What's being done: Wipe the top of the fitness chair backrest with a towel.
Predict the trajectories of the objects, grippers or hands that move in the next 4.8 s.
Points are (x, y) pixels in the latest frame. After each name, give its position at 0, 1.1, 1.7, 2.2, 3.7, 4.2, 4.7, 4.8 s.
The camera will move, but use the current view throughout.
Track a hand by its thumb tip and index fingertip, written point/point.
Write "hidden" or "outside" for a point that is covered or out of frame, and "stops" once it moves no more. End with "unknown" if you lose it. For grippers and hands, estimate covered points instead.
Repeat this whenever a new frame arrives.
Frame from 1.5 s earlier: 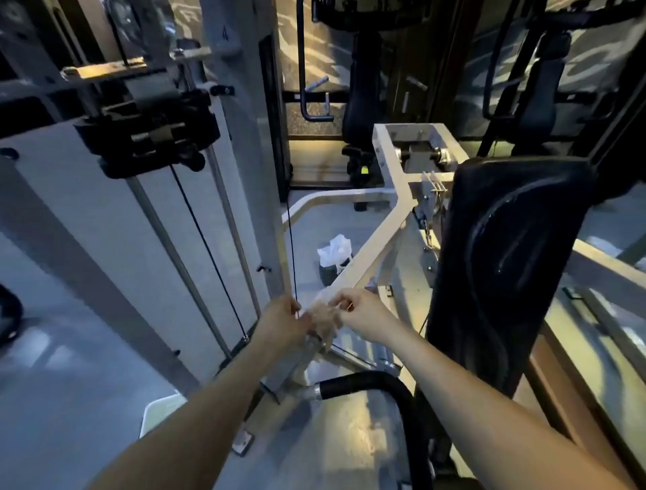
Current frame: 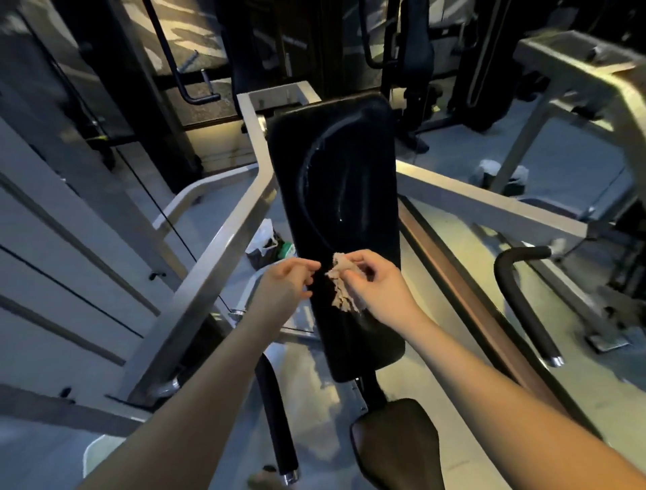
small crumpled beige towel: (344, 282) (359, 89) (343, 91) (355, 87) (393, 126) (392, 167) (386, 139) (379, 107)
left hand: (300, 272)/(320, 271) (265, 105)/(275, 120) stops
right hand: (343, 271)/(337, 262) (363, 91)/(356, 95) (353, 90)/(338, 93) (368, 88)/(353, 96) (397, 117)/(388, 126) (401, 158)/(388, 165) (387, 148)/(390, 131) (382, 123)/(384, 102)

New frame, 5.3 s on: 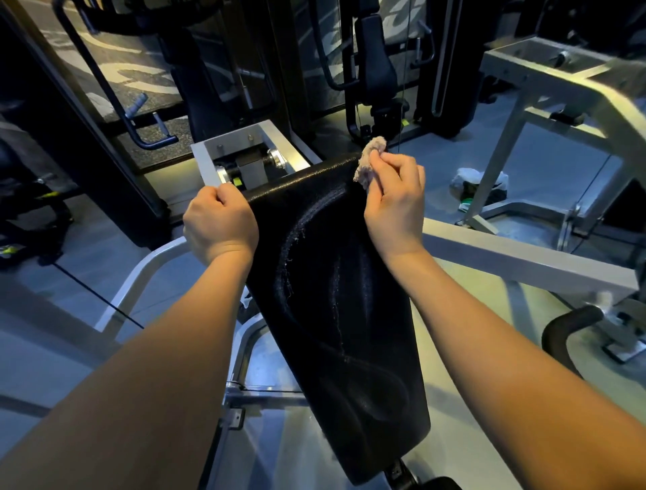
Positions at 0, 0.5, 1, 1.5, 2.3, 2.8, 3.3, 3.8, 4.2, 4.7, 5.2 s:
small crumpled beige towel: (368, 162) (366, 187) (362, 204) (370, 192) (345, 224) (338, 227) (329, 218) (317, 189) (308, 225) (314, 212) (351, 174)
right hand: (379, 175)/(378, 154) (366, 209)/(370, 191) (372, 215)/(368, 195) (381, 202)/(377, 174) (356, 239)/(344, 211) (356, 237)/(342, 217) (347, 231)/(333, 211) (336, 205)/(321, 187) (331, 234)/(313, 227) (340, 223)/(324, 225) (371, 193)/(355, 175)

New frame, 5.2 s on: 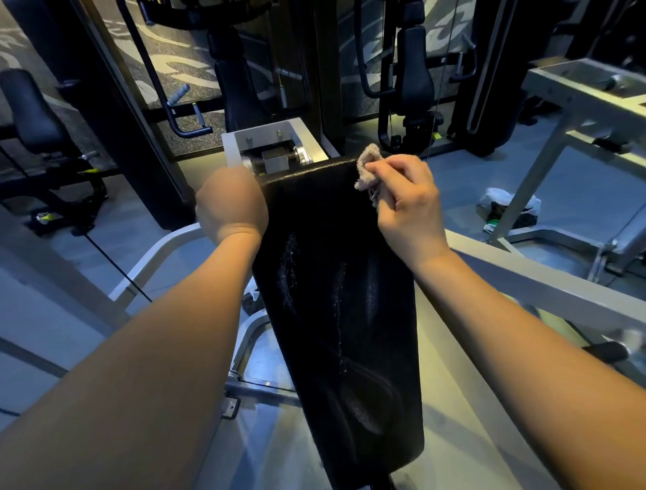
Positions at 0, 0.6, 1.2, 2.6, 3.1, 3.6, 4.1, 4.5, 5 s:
small crumpled beige towel: (368, 170) (309, 193) (292, 239) (247, 178) (236, 180) (248, 179) (270, 250) (280, 209) (286, 196)
left hand: (231, 175)/(242, 196) (229, 175)/(242, 195) (227, 173)/(245, 186) (250, 237)/(238, 218) (264, 247)/(257, 249) (257, 248)/(245, 269) (258, 245)/(251, 266) (258, 245)/(263, 252) (257, 247)/(259, 257)
right hand: (386, 191)/(372, 171) (325, 211)/(310, 193) (313, 244)/(292, 234) (267, 179)/(249, 176) (256, 183)/(245, 181) (269, 190)/(251, 174) (292, 262)/(272, 252) (294, 226)/(284, 216) (300, 213)/(290, 196)

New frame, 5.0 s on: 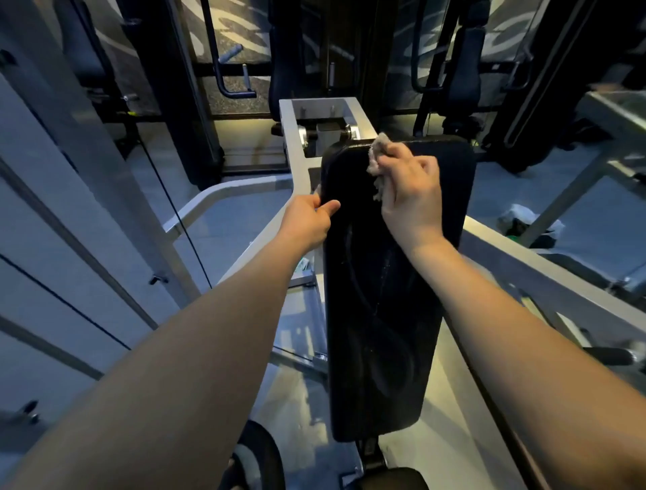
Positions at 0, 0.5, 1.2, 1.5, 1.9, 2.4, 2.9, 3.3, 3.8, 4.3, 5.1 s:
small crumpled beige towel: (378, 159) (381, 185) (362, 167) (328, 238) (334, 183) (325, 172) (331, 163) (362, 169) (319, 232) (284, 221) (345, 145)
left hand: (335, 201)/(330, 211) (335, 201)/(333, 207) (314, 217)/(317, 170) (306, 216)/(318, 172) (295, 224)/(320, 178) (292, 216)/(318, 191) (290, 214)/(313, 197) (295, 221)/(317, 199) (294, 221)/(300, 211) (282, 222)/(288, 210) (336, 156)/(346, 127)
right hand: (388, 176)/(381, 160) (394, 199)/(386, 181) (372, 180)/(367, 168) (336, 254)/(327, 235) (342, 196)/(336, 177) (329, 194)/(324, 177) (339, 181)/(332, 164) (375, 183)/(368, 167) (330, 226)/(330, 216) (307, 228)/(288, 207) (358, 168)/(372, 135)

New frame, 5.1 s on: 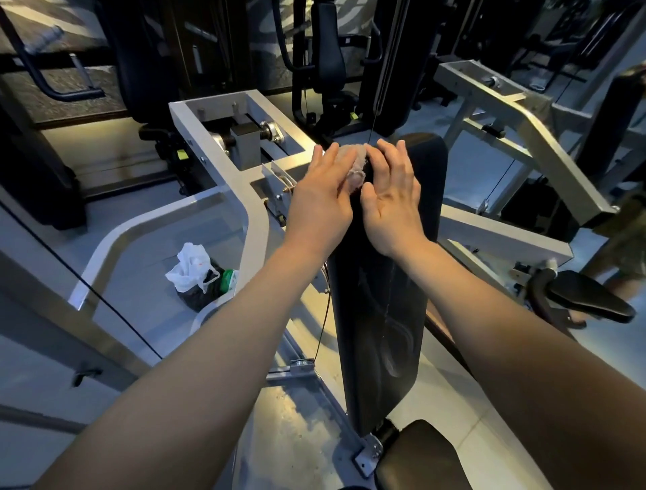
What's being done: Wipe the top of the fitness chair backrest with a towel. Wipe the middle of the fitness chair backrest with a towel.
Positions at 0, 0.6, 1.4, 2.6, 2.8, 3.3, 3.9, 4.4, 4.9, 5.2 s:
small crumpled beige towel: (354, 166) (333, 228) (318, 232) (339, 231) (338, 224) (315, 237) (330, 243) (362, 267) (382, 297) (380, 283)
left hand: (348, 179)/(349, 145) (324, 253)/(334, 225) (311, 239)/(321, 230) (329, 255)/(341, 235) (327, 247)/(342, 229) (308, 257)/(319, 243) (323, 266)/(331, 252) (356, 295)/(365, 270) (372, 316)/(387, 302) (366, 315)/(384, 287)
right hand: (367, 185)/(370, 147) (369, 186)/(369, 149) (359, 199)/(374, 150) (362, 227)/(380, 160) (363, 231)/(381, 166) (367, 238)/(380, 179) (369, 241)/(379, 186) (413, 264)/(399, 227) (412, 327)/(397, 319) (410, 313)/(399, 307)

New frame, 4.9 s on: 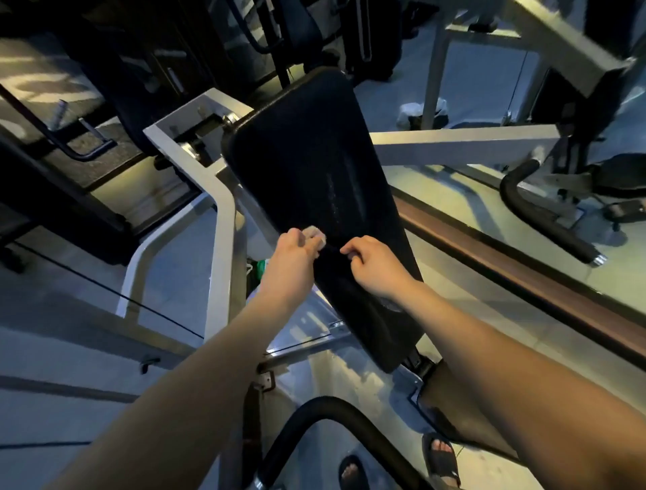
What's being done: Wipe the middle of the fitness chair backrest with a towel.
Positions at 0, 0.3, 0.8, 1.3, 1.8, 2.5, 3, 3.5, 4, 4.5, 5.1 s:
small crumpled beige towel: (315, 237) (311, 225) (300, 229) (307, 250) (299, 211) (340, 152) (330, 132) (327, 114) (328, 106) (353, 97) (370, 132)
left hand: (309, 257)/(322, 240) (304, 256)/(316, 228) (276, 235)/(284, 217) (245, 162)/(244, 143) (256, 103)/(246, 113) (261, 107)/(257, 97) (258, 106)/(257, 98) stops
right hand: (356, 257)/(343, 254) (346, 244)/(336, 242) (296, 233)/(304, 213) (312, 243)/(314, 232) (303, 212)/(300, 202) (350, 150)/(348, 144) (337, 126)/(336, 120) (333, 110)/(335, 103) (333, 102)/(337, 101) (366, 93)/(360, 96) (368, 130)/(361, 131)

